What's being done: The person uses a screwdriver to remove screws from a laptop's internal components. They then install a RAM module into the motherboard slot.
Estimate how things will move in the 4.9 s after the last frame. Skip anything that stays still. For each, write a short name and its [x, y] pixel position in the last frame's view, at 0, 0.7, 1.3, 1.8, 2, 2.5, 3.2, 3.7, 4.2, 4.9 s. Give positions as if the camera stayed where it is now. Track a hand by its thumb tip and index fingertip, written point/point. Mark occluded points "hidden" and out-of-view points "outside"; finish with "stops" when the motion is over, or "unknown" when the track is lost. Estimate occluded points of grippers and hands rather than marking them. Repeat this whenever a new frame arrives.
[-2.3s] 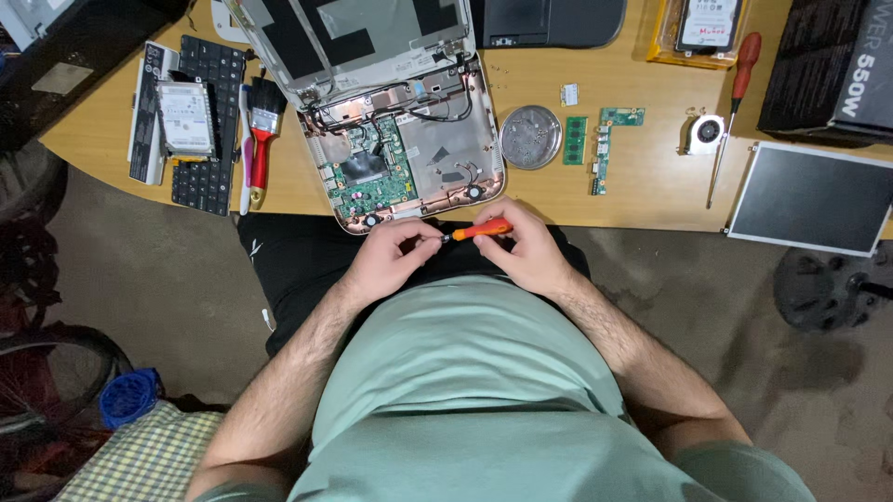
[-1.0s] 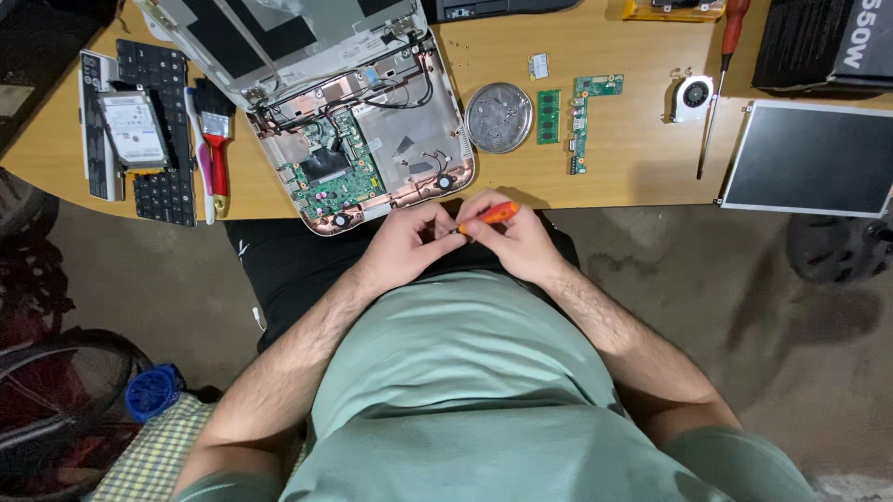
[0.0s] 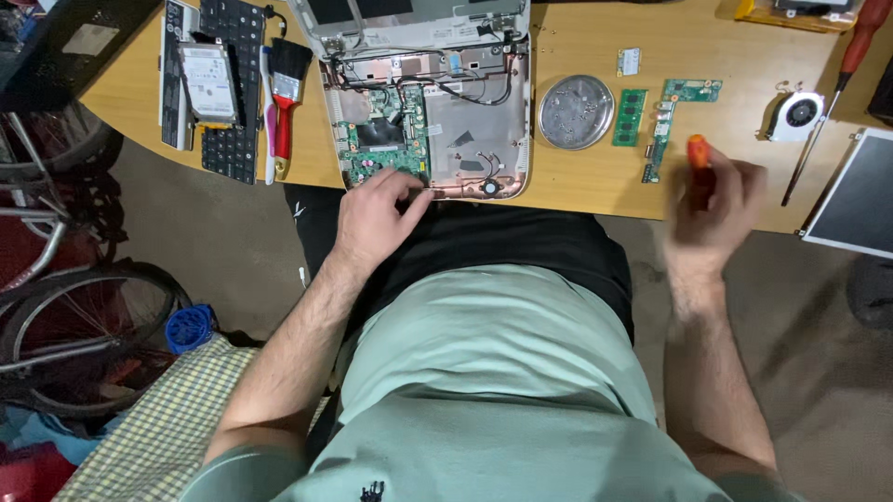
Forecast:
small silver cooling fan: [797, 116] [797, 116] [797, 116] [797, 116] [797, 116] [797, 116] [797, 116] [797, 116] [790, 127] [583, 194]
black cable with white connector: [395, 107] [385, 110] [360, 116] [371, 134] [384, 118] [385, 70] [385, 87] hidden hidden hidden
left hand: [427, 192]/[419, 191] [396, 119]/[384, 106] [362, 120]/[359, 112] [370, 140]/[359, 136] [362, 138]/[357, 129] [377, 112]/[378, 89] [394, 112]/[381, 124] [505, 194]/[499, 190] [525, 209]/[526, 203] [555, 256]/[564, 192]
right hand: [682, 164]/[699, 148] [702, 164]/[719, 141] [496, 196]/[496, 187] [368, 134]/[374, 131] [389, 109]/[387, 112] [396, 72]/[394, 74] [452, 215]/[445, 205] [649, 171]/[642, 182] [771, 147]/[790, 139] [569, 213]/[601, 171]

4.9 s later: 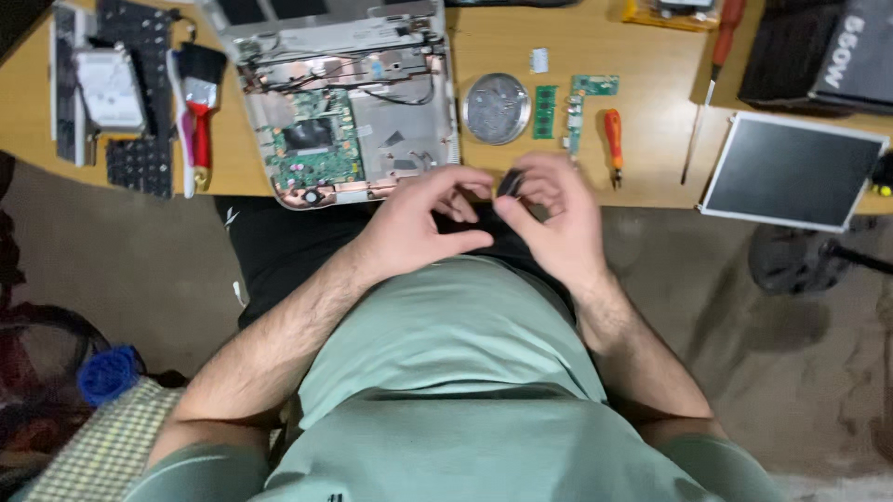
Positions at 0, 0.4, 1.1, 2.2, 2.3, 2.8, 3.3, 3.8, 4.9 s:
small silver cooling fan: [511, 184] [416, 195] [298, 162] [259, 113] [257, 112] [254, 111] [249, 105] [260, 104] [271, 106]
left hand: [488, 242]/[491, 180] [400, 204]/[402, 196] [291, 175]/[294, 163] [247, 127]/[235, 108] [246, 124]/[236, 108] [255, 119]/[238, 107] [276, 137]/[265, 117] [298, 149]/[282, 112] [425, 197]/[415, 197]
right hand: [499, 201]/[523, 159] [422, 214]/[420, 172] [299, 170]/[278, 156] [261, 122]/[254, 106] [266, 120]/[248, 103] [259, 118]/[262, 115] [298, 102]/[288, 98] [344, 159]/[329, 163] [616, 160]/[631, 143]

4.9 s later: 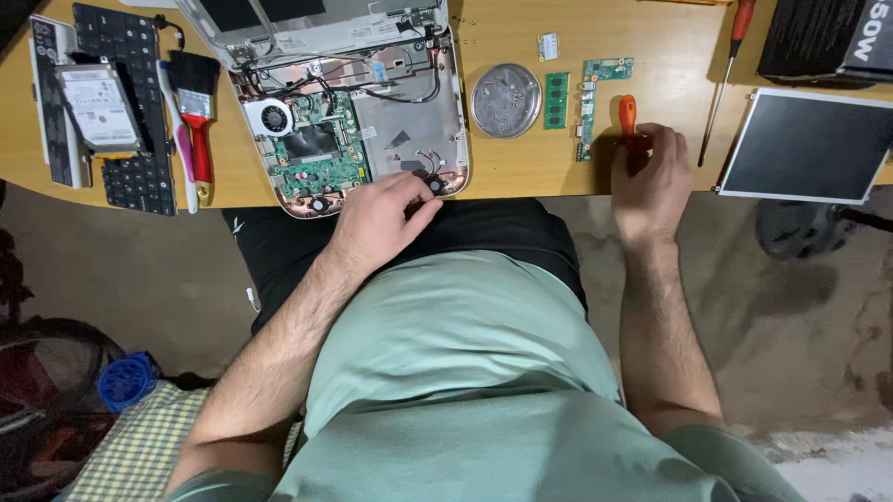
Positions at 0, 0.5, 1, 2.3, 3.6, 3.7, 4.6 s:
short orange screwdriver: [629, 128] [595, 153] [562, 115] [544, 122] [574, 106] stops
left hand: [437, 202]/[426, 203] [440, 202]/[435, 198] [435, 197]/[434, 194] [436, 199]/[434, 195] [512, 129]/[507, 99] [517, 125]/[513, 98] [522, 118]/[522, 100]
right hand: [629, 148]/[645, 130] [571, 160]/[582, 150] [537, 116]/[561, 108] [522, 120]/[545, 113] [561, 99]/[573, 106] stops

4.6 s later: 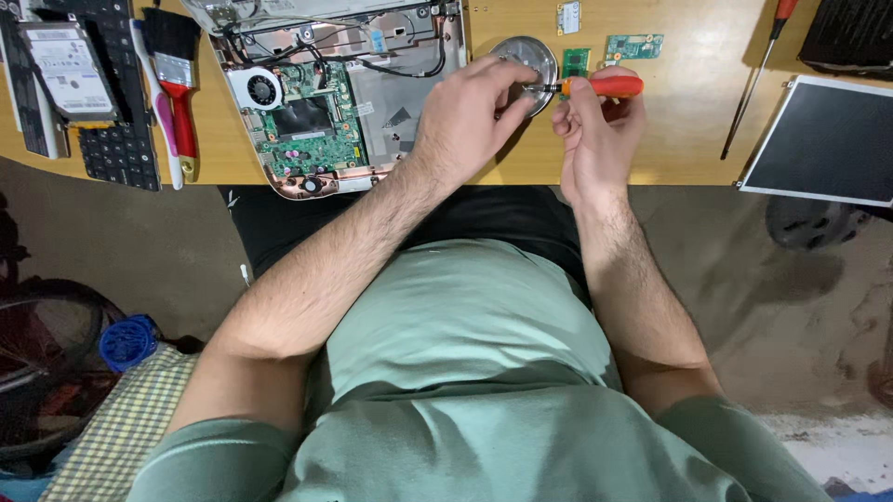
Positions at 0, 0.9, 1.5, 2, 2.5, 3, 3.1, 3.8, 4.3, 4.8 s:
short orange screwdriver: [594, 86] [593, 87] [593, 86] [595, 87] [584, 94] [564, 99] [537, 106] [466, 121] [458, 128] [453, 131]
left hand: [533, 99]/[534, 78] [522, 96]/[520, 88] [524, 95]/[520, 91] [517, 95]/[515, 91] [515, 99]/[517, 86] [446, 144]/[447, 133] [430, 152]/[426, 138] [402, 147]/[398, 139] stops
right hand: [576, 79]/[591, 82] [574, 80]/[590, 83] [573, 79]/[591, 82] [568, 83]/[590, 82] [557, 89]/[587, 80] [533, 96]/[558, 91] [508, 105]/[534, 96] [440, 126]/[463, 110] [432, 132]/[453, 116] [427, 139]/[443, 120]

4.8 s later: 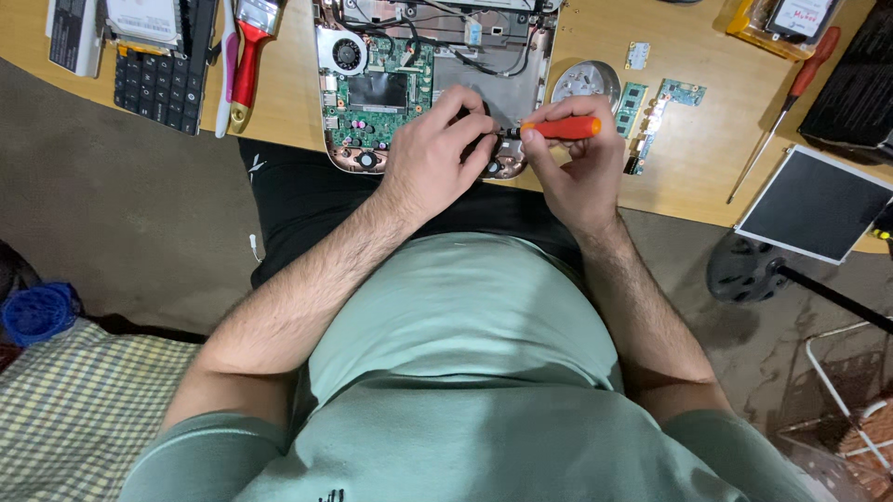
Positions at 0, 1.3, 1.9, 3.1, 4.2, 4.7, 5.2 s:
short orange screwdriver: [554, 128] [505, 116] [506, 121] [487, 133] [493, 121] [399, 23] outside
left hand: [490, 134]/[488, 126] [432, 150]/[429, 130] [433, 139]/[437, 136] [436, 145]/[435, 142] [423, 146]/[421, 128] [393, 114]/[357, 65] [403, 120]/[356, 61]
right hand: [524, 131]/[549, 116] [479, 119]/[501, 101] [480, 125]/[503, 106] [464, 134]/[482, 117] [471, 124]/[491, 106] [378, 42]/[389, 15] [327, 10]/outside

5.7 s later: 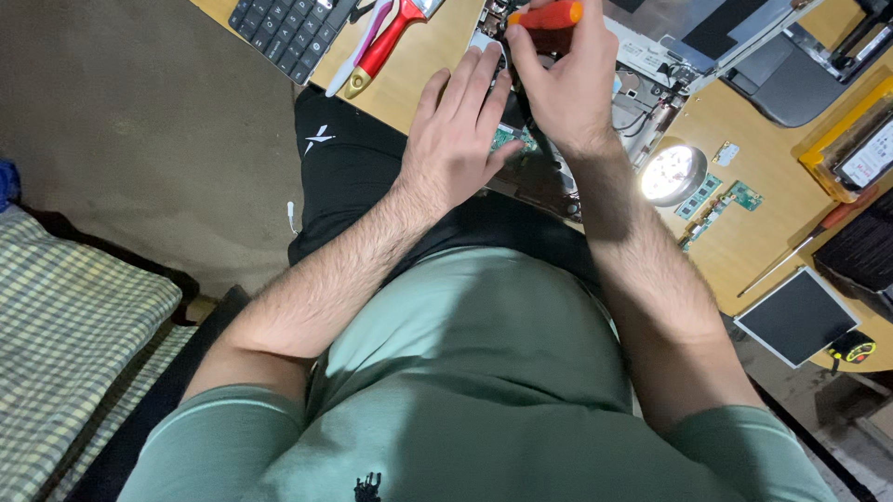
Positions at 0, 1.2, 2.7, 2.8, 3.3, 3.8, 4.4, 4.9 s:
short orange screwdriver: [543, 17] [533, 20] [506, 18] [504, 18] hidden hidden [507, 22] [506, 20]
right hand: [515, 25]/[535, 8] [509, 30]/[530, 18] outside [508, 11]/outside [500, 6]/outside outside/[546, 7] [508, 17]/outside [506, 10]/[528, 6]

